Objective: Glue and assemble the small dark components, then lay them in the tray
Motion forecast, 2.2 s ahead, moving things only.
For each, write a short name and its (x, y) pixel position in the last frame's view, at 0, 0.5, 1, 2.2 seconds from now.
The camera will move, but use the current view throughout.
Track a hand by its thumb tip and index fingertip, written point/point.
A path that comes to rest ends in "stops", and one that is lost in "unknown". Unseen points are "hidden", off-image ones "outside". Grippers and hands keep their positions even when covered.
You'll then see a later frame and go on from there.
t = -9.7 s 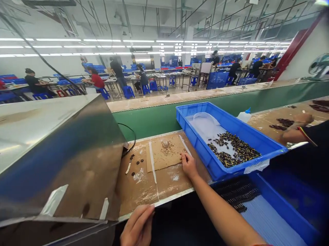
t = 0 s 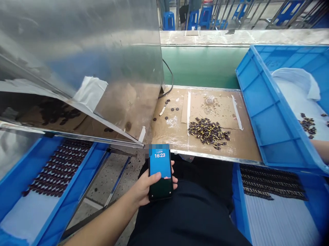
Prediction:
black smartphone: (160, 172) (147, 178) (135, 196) (146, 178)
left hand: (164, 174)/(172, 164) (153, 172)/(150, 158) (138, 197)/(140, 183) (154, 179)/(149, 171)

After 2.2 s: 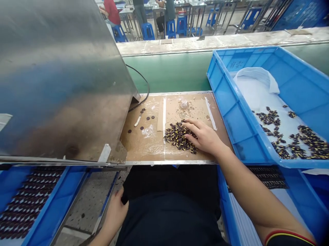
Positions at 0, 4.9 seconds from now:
right hand: (187, 135)/(182, 125) (178, 115)/(173, 115)

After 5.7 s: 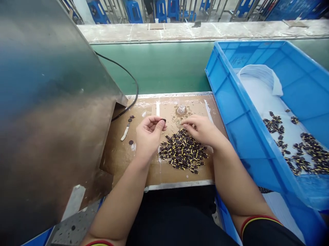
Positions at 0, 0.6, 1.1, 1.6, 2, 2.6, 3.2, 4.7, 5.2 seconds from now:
small dark round disc: (163, 120) (157, 121) (155, 120) (158, 121) (164, 124) (164, 124) (164, 123) (166, 127) (166, 127)
small dark and yellow component: hidden hidden hidden hidden (172, 125) (169, 125) (187, 103) (181, 103) (181, 104)
left hand: (166, 122)/(163, 121) (160, 124)/(158, 123) (155, 120)/(153, 123) (158, 122)/(157, 121) (165, 125)/(163, 124) (164, 127)/(162, 126) (165, 125)/(162, 125) (168, 128)/(166, 127) (167, 128)/(166, 127)
right hand: (185, 125)/(181, 126) (179, 131)/(177, 134) (162, 142)/(164, 143) (169, 130)/(164, 125) (174, 124)/(173, 120) (171, 129)/(169, 124) (192, 104)/(186, 102) (184, 103)/(179, 102) (184, 103)/(180, 102)

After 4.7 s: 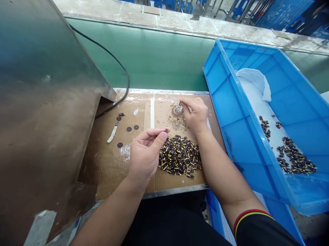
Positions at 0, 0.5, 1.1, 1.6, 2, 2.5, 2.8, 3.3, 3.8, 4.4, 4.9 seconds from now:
small dark round disc: (166, 131) (166, 131) (161, 128) (150, 128) (151, 128) (154, 129) (156, 129) (158, 125) (157, 129) (158, 130) (159, 134)
small dark and yellow component: (179, 103) (180, 104) (186, 108) (158, 130) (157, 130) (158, 131) (159, 130) (161, 127) (160, 131) (161, 133) (162, 137)
left hand: (168, 134)/(165, 132) (167, 134)/(165, 131) (160, 130)/(160, 130) (147, 128)/(149, 128) (149, 128)/(150, 128) (153, 130)/(151, 131) (156, 132)/(154, 132) (159, 132)/(160, 126) (157, 137)/(161, 130) (157, 138)/(160, 132) (159, 138)/(156, 135)
right hand: (183, 103)/(178, 101) (183, 104)/(179, 101) (190, 108)/(189, 107) (161, 137)/(161, 129) (160, 138)/(159, 131) (162, 137)/(159, 134) (164, 137)/(160, 136) (166, 133)/(162, 133) (165, 138)/(161, 138) (165, 140)/(163, 139) (168, 140)/(164, 137)

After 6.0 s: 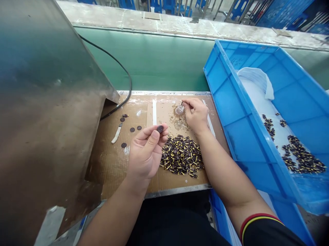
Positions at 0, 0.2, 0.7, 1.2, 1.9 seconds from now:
small dark and yellow component: (182, 103) (182, 103) (184, 102) (168, 128) (162, 129)
right hand: (186, 104)/(181, 101) (185, 104)/(181, 101) (188, 104)/(184, 102) (171, 133)/(172, 128) (166, 136)/(164, 128)

